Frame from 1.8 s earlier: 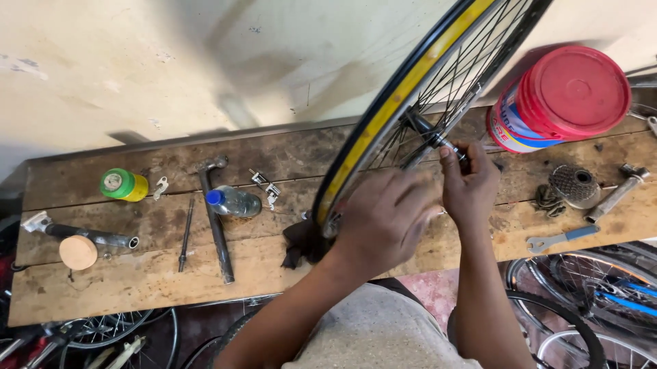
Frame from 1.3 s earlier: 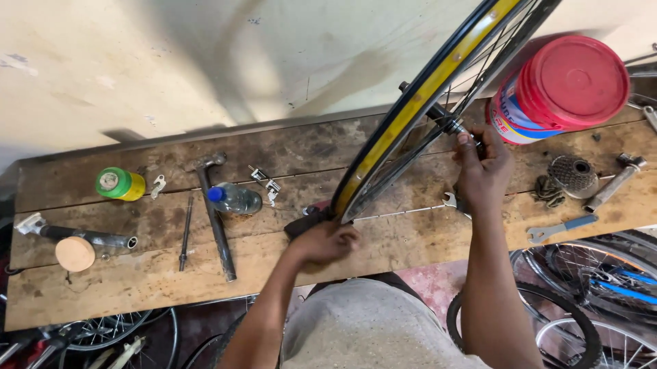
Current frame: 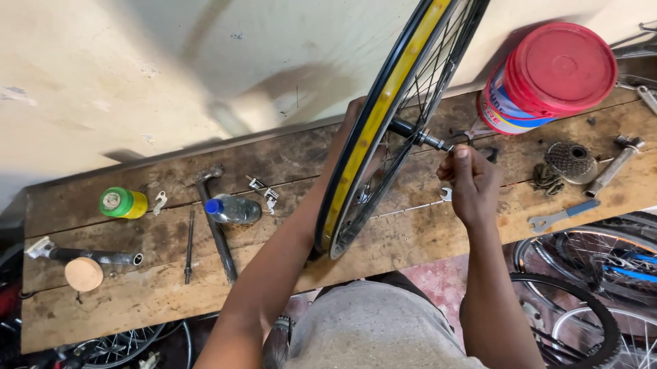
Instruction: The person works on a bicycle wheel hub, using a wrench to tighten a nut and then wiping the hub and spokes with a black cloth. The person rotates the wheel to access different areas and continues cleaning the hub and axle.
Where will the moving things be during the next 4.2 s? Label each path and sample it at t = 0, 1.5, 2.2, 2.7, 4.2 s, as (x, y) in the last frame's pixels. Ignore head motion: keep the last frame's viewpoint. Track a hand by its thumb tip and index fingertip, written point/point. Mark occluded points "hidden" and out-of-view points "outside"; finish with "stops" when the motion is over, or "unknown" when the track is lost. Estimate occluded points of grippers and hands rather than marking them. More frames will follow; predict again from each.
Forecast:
bicycle wheel with yellow rim tape: (400, 125) (405, 132) (403, 130) (403, 129) (417, 141)
left hand: (379, 145)/(372, 104) (388, 138)/(391, 106) (380, 133)/(385, 106) (387, 147)/(382, 103) (374, 155)/(392, 111)
right hand: (465, 148)/(443, 164) (496, 137)/(455, 155) (482, 141)/(442, 166) (466, 138)/(451, 156) (447, 159)/(457, 151)

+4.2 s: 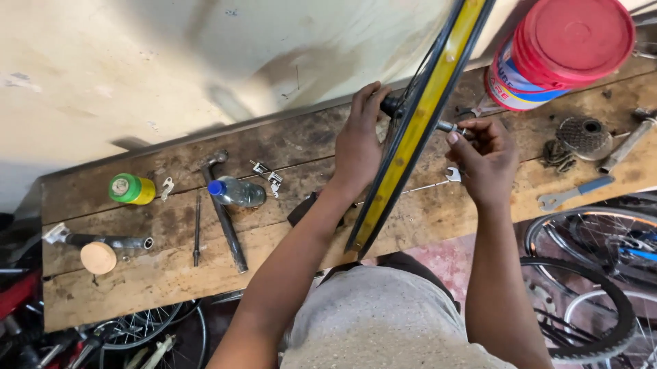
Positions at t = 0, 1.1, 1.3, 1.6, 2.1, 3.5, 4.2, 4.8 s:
bicycle wheel with yellow rim tape: (419, 116) (441, 129) (442, 127) (414, 116) (409, 127) (404, 118) (399, 115) (397, 116)
black wiping cloth: hidden (485, 146) (490, 153) (432, 172) (419, 175) (421, 216) (393, 218) (399, 209)
left hand: (375, 131)/(392, 85) (426, 146)/(394, 107) (431, 140)/(379, 105) (382, 137)/(376, 134) (353, 175)/(372, 176) (394, 201)/(399, 190) (399, 203)/(396, 181) (395, 204)/(395, 182)
right hand: (451, 135)/(461, 126) (479, 163)/(490, 159) (488, 162)/(503, 167) (404, 210)/(409, 195) (401, 204)/(406, 191) (403, 220)/(401, 209) (393, 202)/(399, 201) (402, 181)/(407, 187)

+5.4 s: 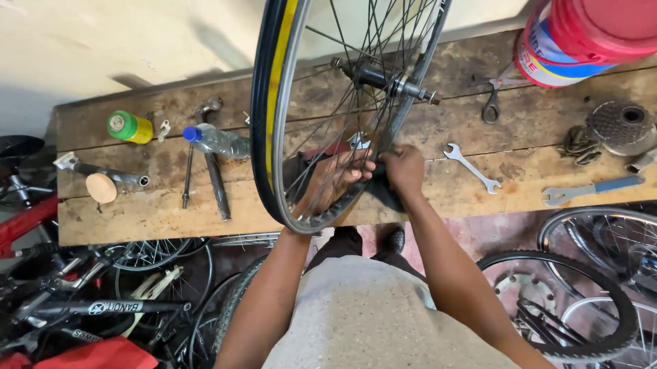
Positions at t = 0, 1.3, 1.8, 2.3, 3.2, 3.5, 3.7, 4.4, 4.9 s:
black wiping cloth: (383, 187) (397, 168) (401, 152) (396, 140) (395, 136) (394, 136) (394, 137) (397, 171) (405, 170)
left hand: (359, 175)/(369, 151) (361, 175)/(371, 150) (359, 171)/(368, 147) (353, 171)/(367, 143) (353, 172)/(366, 147) (353, 171)/(367, 147) (344, 170)/(365, 147) (354, 173)/(365, 147) (356, 177)/(368, 150)
right hand: (383, 153)/(388, 159) (401, 131)/(409, 139) (404, 115)/(415, 121) (401, 116)/(412, 113) (402, 115)/(413, 113) (401, 115)/(412, 113) (401, 115)/(412, 113) (399, 149)/(402, 140) (440, 98)/(425, 93)

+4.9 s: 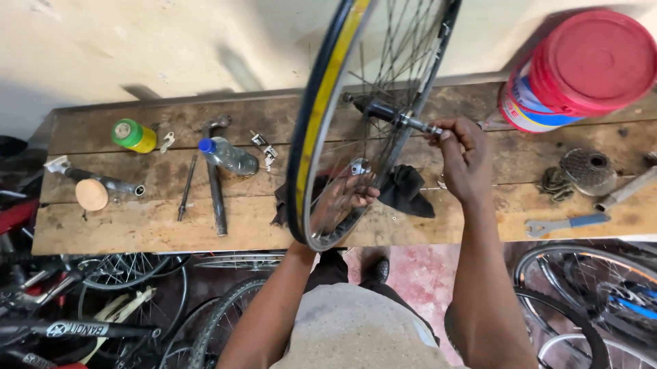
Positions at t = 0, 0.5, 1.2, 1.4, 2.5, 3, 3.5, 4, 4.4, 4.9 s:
bicycle wheel with yellow rim tape: (386, 113) (394, 119) (400, 119) (392, 118) (398, 115) (416, 113) (415, 113) (413, 103) (406, 102) (420, 99)
black wiping cloth: (407, 192) (407, 192) (407, 192) (407, 192) (421, 192) (406, 177) (440, 179) (436, 112) (403, 139) (419, 137)
left hand: (363, 197)/(375, 174) (372, 193)/(381, 185) (363, 186)/(382, 188) (360, 196)/(379, 176) (371, 178)/(382, 155) (379, 147)/(384, 127) (393, 134)/(396, 115) (392, 128)/(394, 111) (371, 122)/(386, 122) (378, 129)/(396, 109)
right hand: (446, 131)/(433, 126) (432, 130)/(429, 130) (431, 124)/(427, 134) (426, 123)/(423, 132) (448, 183)/(441, 186) (394, 179)/(407, 154) (463, 166)/(457, 158) (434, 164)/(422, 139) (421, 132)/(418, 128) (423, 121)/(423, 119)

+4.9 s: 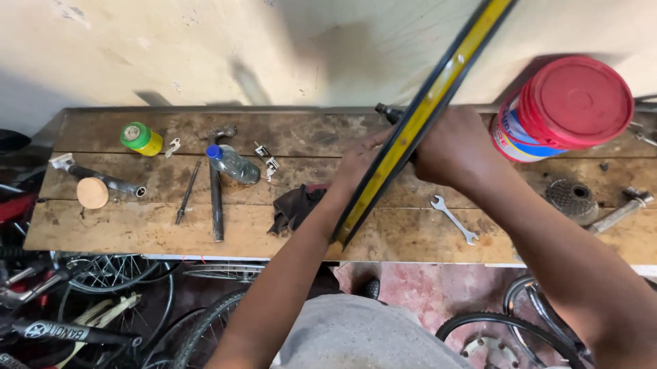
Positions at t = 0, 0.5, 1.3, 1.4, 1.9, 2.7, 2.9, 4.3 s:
bicycle wheel with yellow rim tape: (417, 123) (417, 126) (434, 130) (432, 130) (408, 128) (398, 137) (413, 136) (449, 155)
black wiping cloth: (415, 156) (413, 158) (476, 182) (473, 182) (438, 139) (461, 169) (500, 164) (447, 172)
left hand: (377, 148)/(394, 131) (388, 145)/(398, 130) (399, 161)/(408, 132) (395, 164)/(403, 135) (394, 163)/(401, 132) (390, 144)/(385, 130) (393, 150)/(392, 148) (420, 175)/(425, 149)
right hand: (419, 142)/(419, 141) (429, 151)/(428, 152) (486, 179)/(509, 153) (499, 182)/(515, 158) (432, 166)/(447, 124) (506, 166)/(501, 152) (534, 165)/(531, 156) (453, 216)/(440, 196)

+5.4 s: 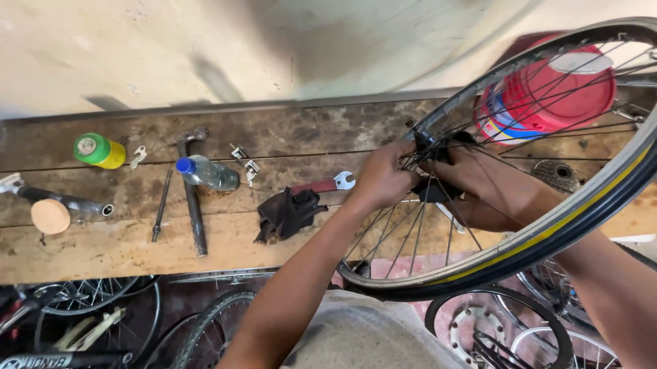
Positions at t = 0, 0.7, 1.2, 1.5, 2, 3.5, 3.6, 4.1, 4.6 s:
bicycle wheel with yellow rim tape: (441, 152) (436, 145) (439, 149) (435, 148) (437, 147) (403, 133) (409, 137) (426, 158) (432, 159)
black wiping cloth: (441, 172) (434, 167) (436, 175) (434, 173) (446, 167) (409, 138) (414, 147) (428, 181) (442, 173)
left hand: (412, 179)/(412, 143) (407, 173)/(407, 137) (404, 178)/(413, 142) (413, 169)/(413, 140) (411, 172)/(413, 139) (378, 145)/(382, 126) (383, 165)/(391, 140) (392, 171)/(386, 176) (399, 180)/(414, 156)
right hand: (450, 198)/(423, 177) (460, 182)/(434, 171) (448, 187)/(440, 188) (459, 186)/(441, 179) (480, 196)/(441, 187) (394, 187)/(395, 163) (401, 188)/(404, 172) (439, 227)/(429, 213) (427, 210)/(420, 187)

